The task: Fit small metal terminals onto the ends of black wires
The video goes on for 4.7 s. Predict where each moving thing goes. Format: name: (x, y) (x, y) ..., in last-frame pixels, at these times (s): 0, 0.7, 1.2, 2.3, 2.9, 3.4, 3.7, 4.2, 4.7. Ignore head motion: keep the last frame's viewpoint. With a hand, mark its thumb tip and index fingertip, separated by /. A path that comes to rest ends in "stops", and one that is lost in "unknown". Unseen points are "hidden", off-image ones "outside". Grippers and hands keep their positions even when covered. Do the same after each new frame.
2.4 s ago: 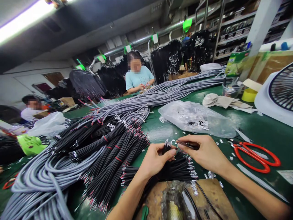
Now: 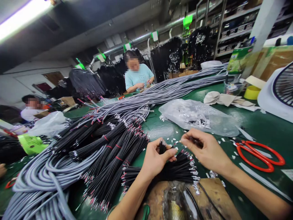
small dark snips: (194, 142) (191, 145) (183, 147) (184, 146) (185, 150) (186, 147) (185, 148) (186, 142) (182, 143)
left hand: (180, 150)/(171, 153) (177, 146)/(173, 149) (171, 147)/(171, 154) (176, 151)/(170, 152) (174, 151)/(169, 151) (178, 155)/(179, 157) (179, 154)/(172, 157) (172, 146)/(170, 155) (174, 146)/(169, 154)
right hand: (182, 140)/(186, 148) (179, 144)/(183, 151) (185, 148)/(175, 145) (176, 148)/(171, 137) (177, 148)/(171, 146) (177, 146)/(177, 150) (176, 148)/(179, 155) (185, 139)/(178, 135) (174, 144)/(170, 136)

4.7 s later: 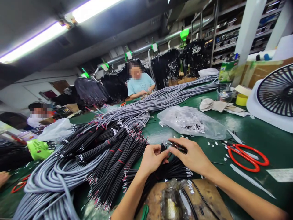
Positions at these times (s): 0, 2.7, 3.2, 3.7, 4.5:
bundle of black wires with red band: (159, 170) (168, 144) stops
small dark snips: (179, 147) hidden hidden (190, 133) (190, 133)

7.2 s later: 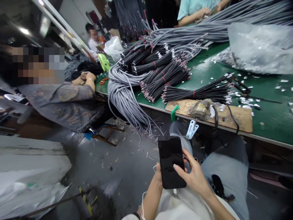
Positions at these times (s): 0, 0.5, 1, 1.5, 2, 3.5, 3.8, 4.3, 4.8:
black smartphone: (172, 163) (173, 163) (173, 161) (174, 160) (174, 158) (175, 156) stops
left hand: (158, 164)/(181, 155) (159, 163)/(180, 158) (161, 161)/(180, 163) (162, 158)/(179, 160) (161, 152)/(182, 154) (162, 150)/(177, 152) (161, 149)/(174, 150) (162, 148)/(173, 149) (165, 152)/(172, 149)
right hand: (176, 163)/(178, 148) (178, 161)/(178, 148) (174, 168)/(178, 145) (172, 167)/(179, 144) (180, 161)/(182, 143) (182, 163)/(183, 147) (179, 170)/(181, 148) stops

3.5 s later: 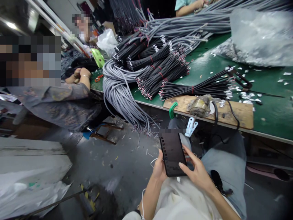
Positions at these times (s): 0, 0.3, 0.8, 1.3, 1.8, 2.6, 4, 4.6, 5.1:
black smartphone: (174, 153) (172, 152) (173, 152) (173, 152) (174, 153) (175, 153) (180, 153) stops
white charging cable: (143, 193) (142, 192) (143, 193) (144, 193) (143, 191) (143, 191) (147, 186) stops
left hand: (161, 149)/(176, 150) (160, 147)/(172, 148) (161, 146)/(172, 147) (163, 150)/(170, 146) (168, 168)/(170, 144) (169, 168)/(170, 143) (176, 160)/(177, 143) (174, 164)/(177, 143) (173, 167)/(177, 143)
right hand: (181, 161)/(182, 144) (178, 167)/(180, 145) (178, 168)/(179, 146) (177, 168)/(179, 146) (181, 164)/(180, 147) (183, 164)/(180, 147) (187, 160)/(185, 148) (187, 163)/(184, 149) (188, 165)/(184, 149)

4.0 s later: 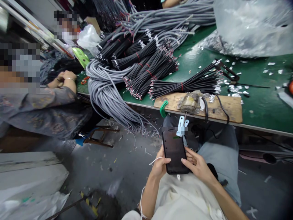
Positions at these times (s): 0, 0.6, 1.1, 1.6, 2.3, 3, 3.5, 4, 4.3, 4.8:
left hand: (171, 160)/(171, 142) (169, 164)/(171, 142) (169, 168)/(171, 142) (171, 164)/(172, 143) (171, 161)/(172, 143) (170, 166)/(172, 143) (171, 167)/(173, 143) (174, 164)/(174, 144) (174, 162)/(174, 144) (173, 162)/(174, 144)

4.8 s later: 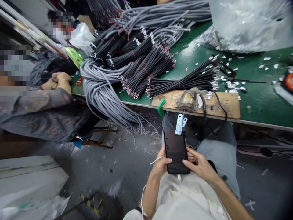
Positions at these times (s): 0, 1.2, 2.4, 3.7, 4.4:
black smartphone: (176, 152) (177, 153) (175, 158) (174, 153) (175, 151)
white charging cable: (143, 189) (147, 187) (152, 178) (149, 179) hidden
left hand: (172, 160)/(173, 142) (171, 147)/(171, 139) (162, 140)/(175, 133) (161, 136)/(168, 126) unknown
right hand: (183, 159)/(179, 146) (183, 153)/(178, 147) (184, 153)/(178, 143) (180, 163)/(177, 145) (179, 164)/(179, 144)

